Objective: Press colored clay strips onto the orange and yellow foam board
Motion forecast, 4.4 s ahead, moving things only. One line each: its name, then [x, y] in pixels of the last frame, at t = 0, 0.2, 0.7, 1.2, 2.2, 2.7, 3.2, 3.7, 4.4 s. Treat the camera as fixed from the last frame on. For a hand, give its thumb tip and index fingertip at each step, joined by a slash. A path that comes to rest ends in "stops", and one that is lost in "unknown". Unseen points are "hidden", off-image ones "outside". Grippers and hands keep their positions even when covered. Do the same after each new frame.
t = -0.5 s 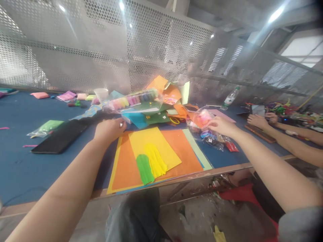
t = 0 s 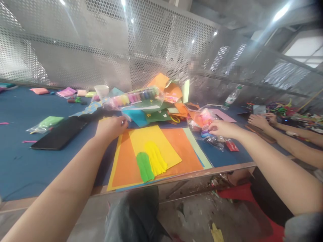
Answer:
peach clay packet: hidden hidden hidden hidden [205, 108] [177, 121] [164, 127] [165, 128] [169, 125]
left hand: [126, 122]/[124, 124] [127, 122]/[124, 124] [127, 123]/[124, 126] [128, 123]/[124, 126] [131, 123]/[128, 125] [131, 126]/[129, 129] [136, 129]/[133, 130] stops

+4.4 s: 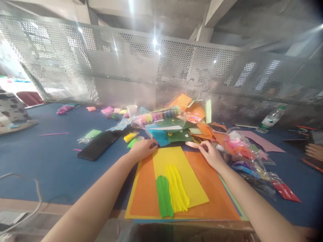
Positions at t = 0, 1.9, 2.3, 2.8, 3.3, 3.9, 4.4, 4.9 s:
long multicolor clay pack: [158, 116] [157, 115] [155, 116] [157, 116] [154, 120] [159, 121] [157, 122] [163, 121]
large clear plastic bag: [153, 117] [159, 116] [159, 116] [163, 117] [161, 119] [160, 126] [158, 130] [152, 135]
left hand: [156, 146]/[157, 146] [158, 149]/[161, 144] [158, 148]/[158, 149] [155, 142]/[157, 142] [141, 132]/[148, 129] [144, 135]/[147, 134] [145, 132]/[143, 134] [131, 127]/[134, 123]
right hand: [199, 146]/[199, 146] [138, 119]/[140, 116] [145, 115]/[143, 115] [143, 116]/[142, 115] [145, 127]/[141, 123] [170, 123]/[162, 115] [166, 124]/[161, 119] [148, 129]/[142, 120]

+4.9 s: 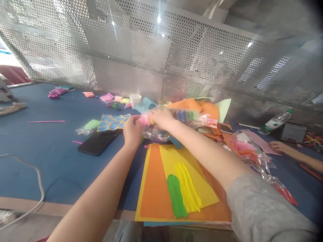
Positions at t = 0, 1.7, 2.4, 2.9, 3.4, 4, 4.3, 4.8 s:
long multicolor clay pack: [172, 117] hidden [212, 141] [209, 129] [205, 129] [210, 130] [208, 128] [207, 132]
large clear plastic bag: [159, 130] [152, 102] [152, 106] stops
pale yellow clay packet: hidden hidden [239, 129] [240, 123] [231, 123] [229, 127] [226, 124] [227, 131]
left hand: [138, 121]/[140, 117] [130, 119]/[121, 109] [184, 172]/[192, 139] [172, 125]/[177, 133] [174, 129]/[168, 123] [208, 141]/[214, 134] [201, 136]/[205, 129] [202, 134]/[202, 137]

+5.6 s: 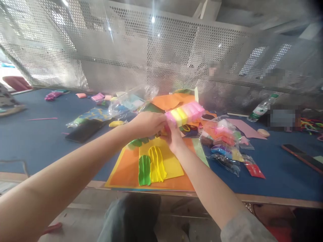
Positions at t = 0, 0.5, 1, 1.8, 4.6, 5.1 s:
long multicolor clay pack: [167, 123] [166, 123] [166, 128] [165, 132] [173, 133] [177, 130]
pale yellow clay packet: [182, 114] [181, 114] [181, 112] [177, 109] [184, 108] [183, 105]
left hand: [164, 123]/[159, 127] [164, 123]/[161, 122] [167, 122]/[165, 126] [168, 117]/[165, 123] [178, 114]/[167, 122] [166, 106]/[157, 114]
right hand: [168, 119]/[167, 120] [168, 119]/[167, 118] [170, 118]/[166, 118] [171, 120]/[167, 119] [181, 116]/[171, 122] unknown

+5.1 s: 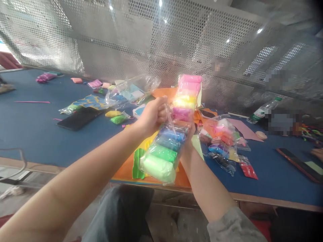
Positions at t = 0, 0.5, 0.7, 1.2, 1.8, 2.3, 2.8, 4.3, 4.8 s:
long multicolor clay pack: [177, 126] [164, 122] [168, 115] [177, 112] [178, 115] [167, 115] [165, 115] [164, 127] [170, 124]
pale yellow clay packet: [186, 99] [174, 98] [174, 92] [196, 99] [198, 104] [185, 98] [177, 98] [175, 104] [181, 101]
left hand: [167, 98]/[157, 107] [169, 98]/[163, 109] [158, 86]/[156, 99] [166, 119]/[151, 122] [163, 119]/[153, 120] [141, 107]/[138, 113] unknown

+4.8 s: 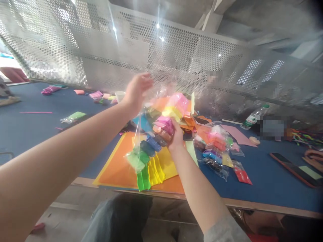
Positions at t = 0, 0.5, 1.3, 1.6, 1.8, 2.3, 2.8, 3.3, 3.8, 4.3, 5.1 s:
long multicolor clay pack: [160, 131] [160, 130] [172, 125] [167, 117] [164, 117] [158, 119] stops
pale yellow clay packet: [173, 110] [172, 109] [158, 73] [130, 98] [115, 106] [119, 105] [139, 121] [147, 131] [147, 133] [145, 131] [146, 136]
left hand: [147, 79]/[158, 76] [166, 113]/[171, 109] [147, 74]/[142, 75] [122, 104]/[120, 108] [120, 110]/[118, 115] [118, 112]/[116, 113] [137, 123]/[135, 126] [148, 134]/[145, 137] [149, 136]/[148, 139] [148, 136]/[148, 139] [150, 144]/[152, 129]
right hand: [171, 117]/[166, 119] [171, 116]/[165, 116] [191, 118]/[183, 120] [185, 118]/[182, 114] [176, 118]/[173, 121] [167, 124]/[165, 122] [153, 128]/[154, 129] [146, 139]/[150, 142] [146, 140]/[150, 143] [148, 138]/[147, 142] [151, 134]/[150, 138]

